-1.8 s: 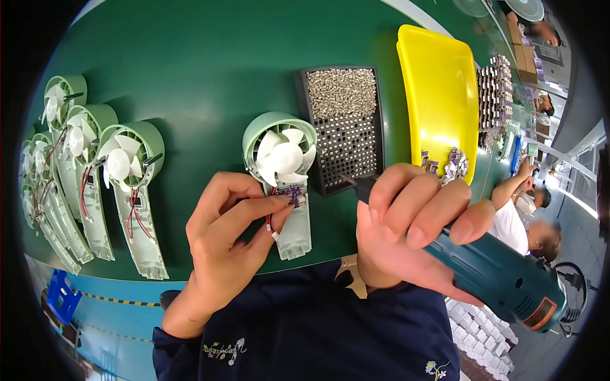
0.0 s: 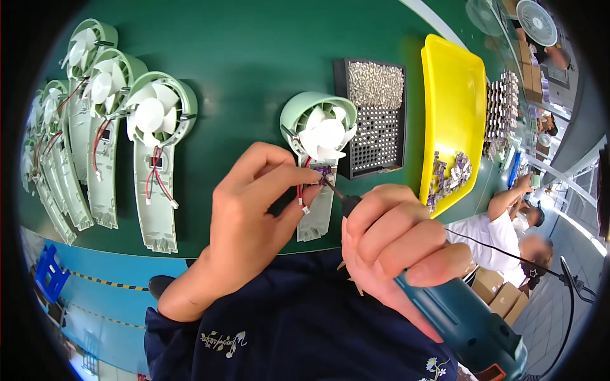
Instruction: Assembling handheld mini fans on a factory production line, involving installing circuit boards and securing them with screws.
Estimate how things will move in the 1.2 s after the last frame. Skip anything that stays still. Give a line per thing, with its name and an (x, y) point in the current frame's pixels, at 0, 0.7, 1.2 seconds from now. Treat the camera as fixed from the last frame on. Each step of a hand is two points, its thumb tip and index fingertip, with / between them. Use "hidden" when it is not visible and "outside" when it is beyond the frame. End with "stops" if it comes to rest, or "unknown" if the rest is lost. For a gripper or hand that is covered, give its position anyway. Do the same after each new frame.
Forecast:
pale green mini fan assembly: (317, 159) (286, 38) outside
teal electric screwdriver: (441, 300) (509, 257) (452, 152)
left hand: (306, 194)/(311, 178) (283, 43)/(278, 34) outside
right hand: (428, 353)/(414, 279) (511, 278)/(506, 239) (436, 174)/(445, 165)

